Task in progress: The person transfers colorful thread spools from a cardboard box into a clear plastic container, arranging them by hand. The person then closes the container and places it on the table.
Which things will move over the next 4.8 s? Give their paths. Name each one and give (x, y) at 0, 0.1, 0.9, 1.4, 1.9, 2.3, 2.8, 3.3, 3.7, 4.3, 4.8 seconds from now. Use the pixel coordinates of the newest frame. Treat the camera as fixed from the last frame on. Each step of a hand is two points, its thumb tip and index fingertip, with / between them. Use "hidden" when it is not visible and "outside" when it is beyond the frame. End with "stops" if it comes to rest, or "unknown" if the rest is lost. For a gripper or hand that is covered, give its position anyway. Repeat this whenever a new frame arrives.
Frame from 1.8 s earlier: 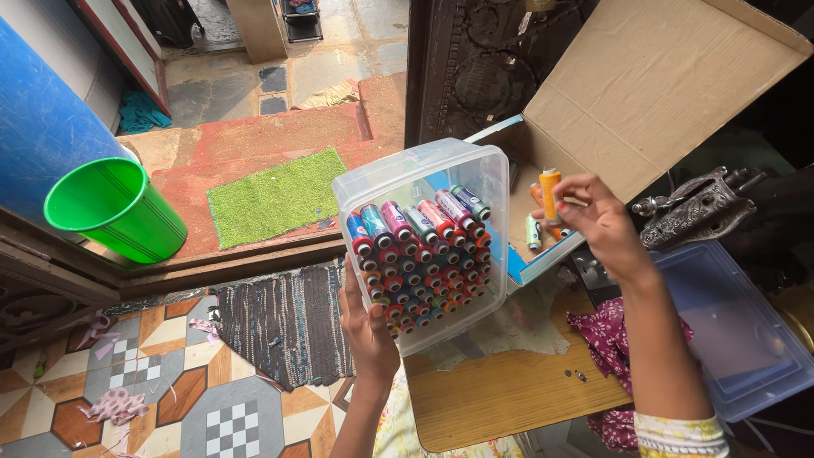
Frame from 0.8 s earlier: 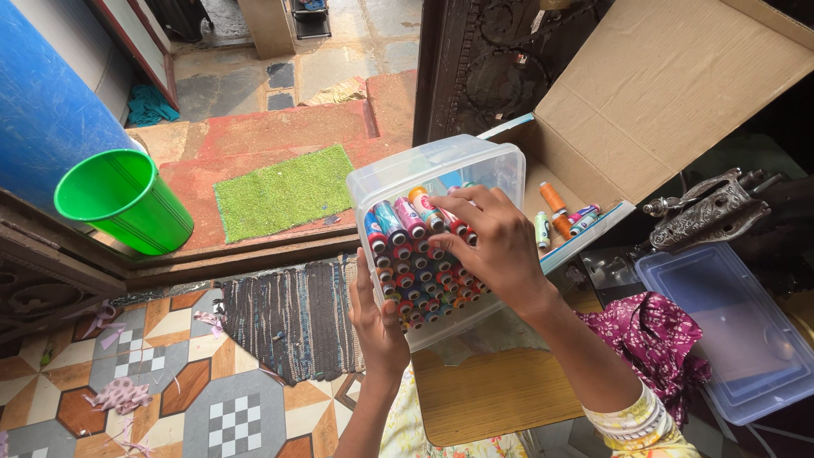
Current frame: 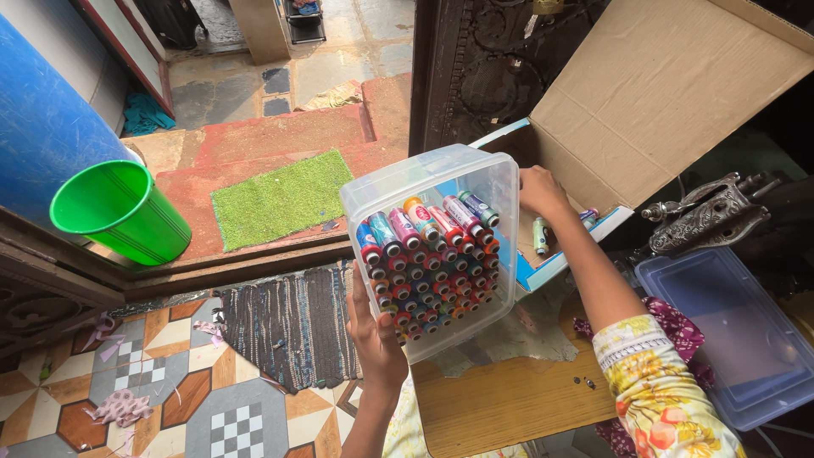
dark thread spool with gray label: hidden (525, 178) (502, 339) (491, 345) (489, 358) (506, 317) (443, 218) stops
pale green thread spool: (539, 235) (539, 235) (539, 235) (539, 235) (539, 235) (539, 235) (539, 235) (539, 235) (539, 217) (538, 197) (505, 207)
right hand: (503, 191)/(510, 177) (507, 187)/(515, 178) (499, 349)/(494, 329) (492, 357)/(487, 339) (508, 373)/(485, 347) (522, 340)/(514, 304) (445, 244)/(453, 212) (575, 183)/(567, 171) (522, 230)/(532, 213) (547, 199)/(549, 186) (528, 224)/(529, 196)

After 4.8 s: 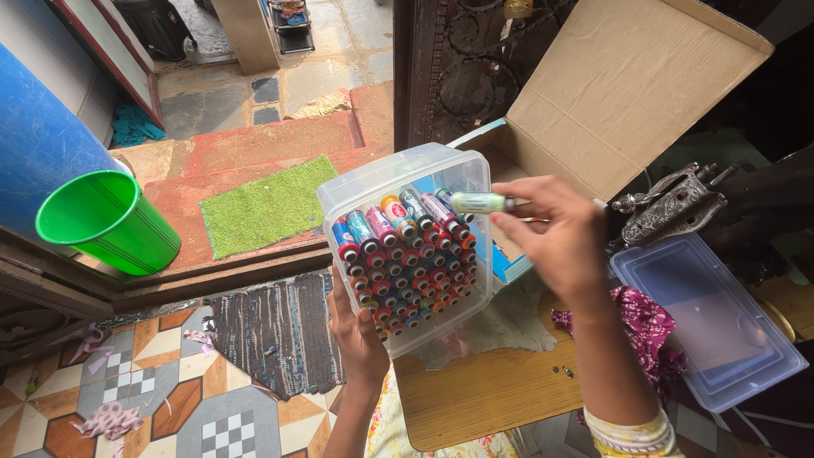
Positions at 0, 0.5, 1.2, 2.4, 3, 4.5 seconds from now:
pale green thread spool: (481, 202) (435, 205) (428, 206) (434, 205) stops
green thread spool with teal label: hidden hidden hidden (462, 210) (449, 194) (448, 194)
right hand: (499, 217)/(499, 190) (447, 231)/(443, 201) (455, 187)/(453, 170) (466, 244)/(457, 211) (484, 217)/(473, 193) (499, 228)/(514, 248)

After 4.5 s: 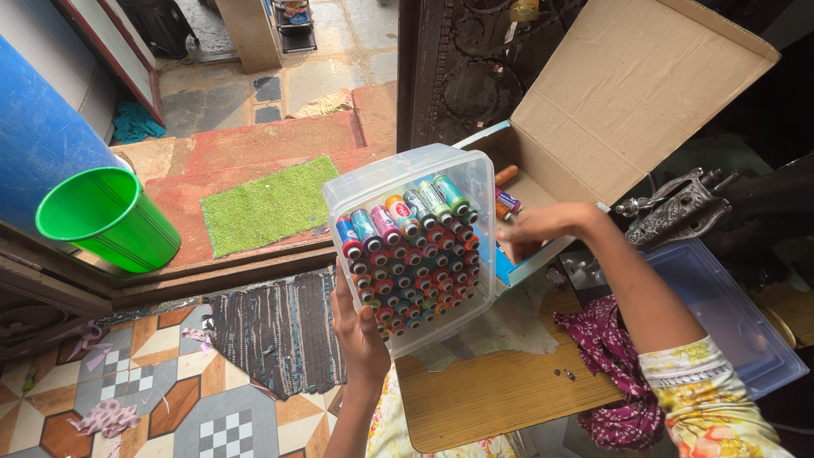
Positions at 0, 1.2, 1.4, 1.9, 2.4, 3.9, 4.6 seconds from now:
red thread spool with pink label: hidden (534, 199) (544, 172) (458, 182) (458, 186) stops
right hand: (501, 230)/(516, 251) (530, 200)/(538, 189) (543, 182)/(553, 164) (458, 196)/(454, 176) (539, 180)/(524, 166) (540, 218)/(525, 202) (545, 220)/(530, 205)

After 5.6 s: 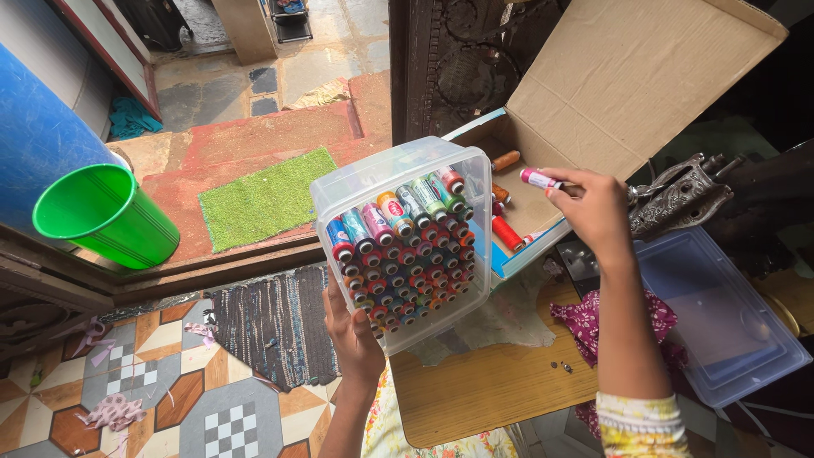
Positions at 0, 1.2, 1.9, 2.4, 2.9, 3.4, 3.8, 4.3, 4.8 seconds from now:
magenta thread spool with white label: (541, 179) (439, 189) hidden hidden (442, 192) (434, 190) stops
teal thread spool with pale label: hidden hidden hidden hidden hidden hidden hidden (498, 159) (533, 205)
right hand: (547, 191)/(545, 169) (436, 199)/(446, 193) (429, 206)/(427, 185) (441, 212)/(434, 187) (541, 155)/(543, 154) (476, 187)/(479, 182) (470, 181)/(472, 172) (488, 166)/(498, 152) (538, 211)/(529, 198)

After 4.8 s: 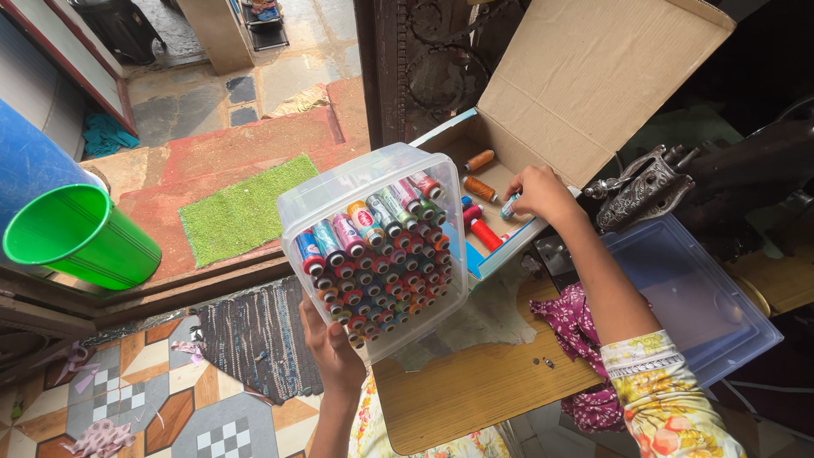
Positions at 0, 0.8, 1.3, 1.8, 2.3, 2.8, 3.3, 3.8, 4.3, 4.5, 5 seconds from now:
clear plastic container of spools: (374, 251) (376, 251) (375, 254) (381, 255) (377, 255) (381, 253) (390, 255) stops
teal thread spool with pale label: (511, 205) (528, 183) (410, 231) (391, 218) (391, 210) (399, 209) (403, 211) (398, 208) (404, 210) stops
yellow thread spool: hidden hidden hidden hidden hidden hidden (488, 151) (367, 225) (388, 218) stops
right hand: (517, 210)/(507, 198) (543, 203)/(547, 175) (422, 254)/(429, 229) (401, 223)/(399, 203) (515, 164)/(507, 161) (459, 210)/(457, 197) (472, 172)/(485, 156) (371, 246)/(370, 219) (500, 177)/(497, 167) (473, 163)/(473, 156) (426, 193)/(416, 171)

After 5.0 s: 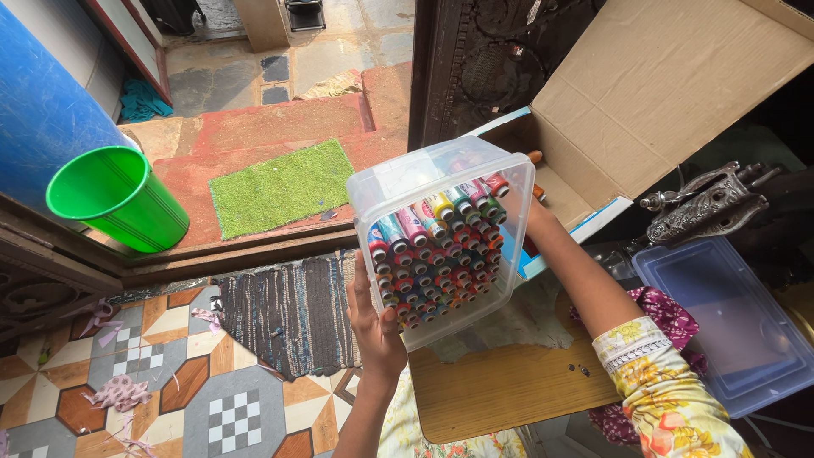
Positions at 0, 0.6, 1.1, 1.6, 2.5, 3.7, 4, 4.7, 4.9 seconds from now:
magenta thread spool with teal label: hidden (570, 155) (431, 234) (414, 207) stops
purple thread spool with teal label: hidden hidden hidden hidden hidden (414, 235) (396, 220) stops
black thread spool with white label: hidden hidden hidden hidden hidden (403, 261) (381, 237) (379, 229) (376, 223)
right hand: (470, 186)/(462, 163) (566, 164)/(578, 143) (429, 253)/(455, 247) (461, 243)/(484, 219) (493, 191)/(501, 167) (412, 283)/(425, 253) (380, 257)/(398, 229) (405, 283)/(389, 253) (441, 272)/(435, 252)

